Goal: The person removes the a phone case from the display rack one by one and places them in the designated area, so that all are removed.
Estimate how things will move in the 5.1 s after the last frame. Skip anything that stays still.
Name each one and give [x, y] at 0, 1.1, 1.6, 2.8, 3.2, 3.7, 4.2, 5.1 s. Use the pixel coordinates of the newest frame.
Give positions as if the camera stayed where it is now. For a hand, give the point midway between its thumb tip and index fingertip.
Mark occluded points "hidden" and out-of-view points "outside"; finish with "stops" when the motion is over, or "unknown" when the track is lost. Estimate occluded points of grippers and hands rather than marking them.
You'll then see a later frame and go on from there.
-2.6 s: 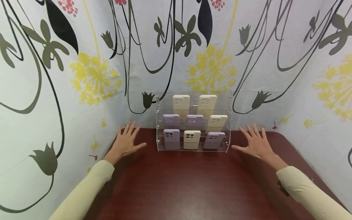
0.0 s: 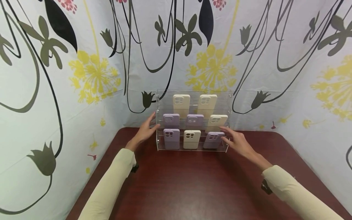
purple phone case: [213, 140] [214, 137] [215, 132] [190, 150] [177, 158] [163, 161] [154, 163] [145, 169]
right hand: [224, 133] [225, 130] [227, 125] [200, 136] [186, 143] [172, 145] [164, 148] [157, 154]

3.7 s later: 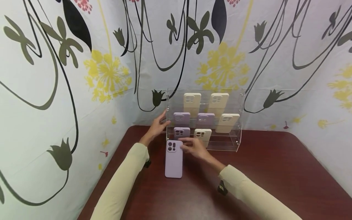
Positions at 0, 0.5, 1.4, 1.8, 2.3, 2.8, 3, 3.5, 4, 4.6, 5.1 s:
purple phone case: [174, 159] [164, 161] [156, 167] stops
right hand: [183, 144] [174, 146] [167, 152] [167, 153] [169, 153] [173, 153] [178, 154] [195, 152] [205, 149] [216, 140] [213, 133]

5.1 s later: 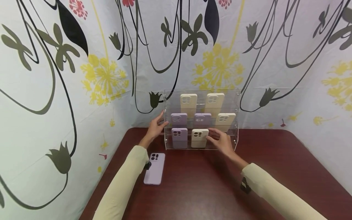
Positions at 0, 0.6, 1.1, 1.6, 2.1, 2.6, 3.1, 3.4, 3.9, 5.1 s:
cream phone case: [200, 138] [199, 138] [198, 134] [198, 130] [196, 131] [191, 140] [183, 149] [180, 153] [175, 157] [170, 167]
right hand: [210, 133] [209, 131] [208, 127] [209, 122] [207, 122] [201, 128] [193, 136] [189, 140] [185, 143] [181, 153]

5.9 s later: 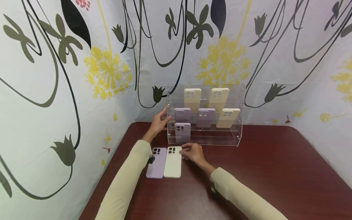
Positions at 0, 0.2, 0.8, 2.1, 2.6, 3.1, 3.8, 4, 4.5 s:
purple phone case: [183, 133] [183, 133] [183, 133] [183, 133] [183, 133] [183, 131] [186, 125] [186, 125] [189, 138]
right hand: [184, 150] [183, 150] [186, 147] [193, 130] [192, 127] [192, 124] [195, 118] [196, 117] [197, 125]

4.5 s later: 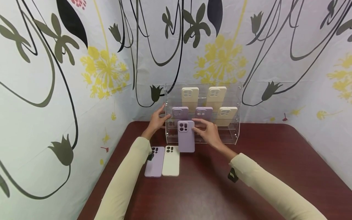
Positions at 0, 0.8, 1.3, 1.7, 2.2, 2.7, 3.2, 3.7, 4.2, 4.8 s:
purple phone case: [186, 136] [188, 149] [188, 155] [188, 158] stops
right hand: [195, 124] [197, 135] [197, 141] [197, 145] [196, 148] [197, 148] [206, 140] [219, 132] [236, 124] [240, 112]

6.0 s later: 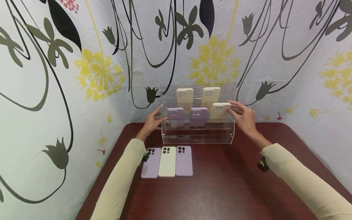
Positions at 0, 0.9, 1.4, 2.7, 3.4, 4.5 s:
cream phone case: [219, 112] [214, 121] [207, 137] [200, 154] [200, 159] [200, 160]
right hand: [231, 105] [226, 110] [218, 125] [210, 141] [208, 147] [211, 136]

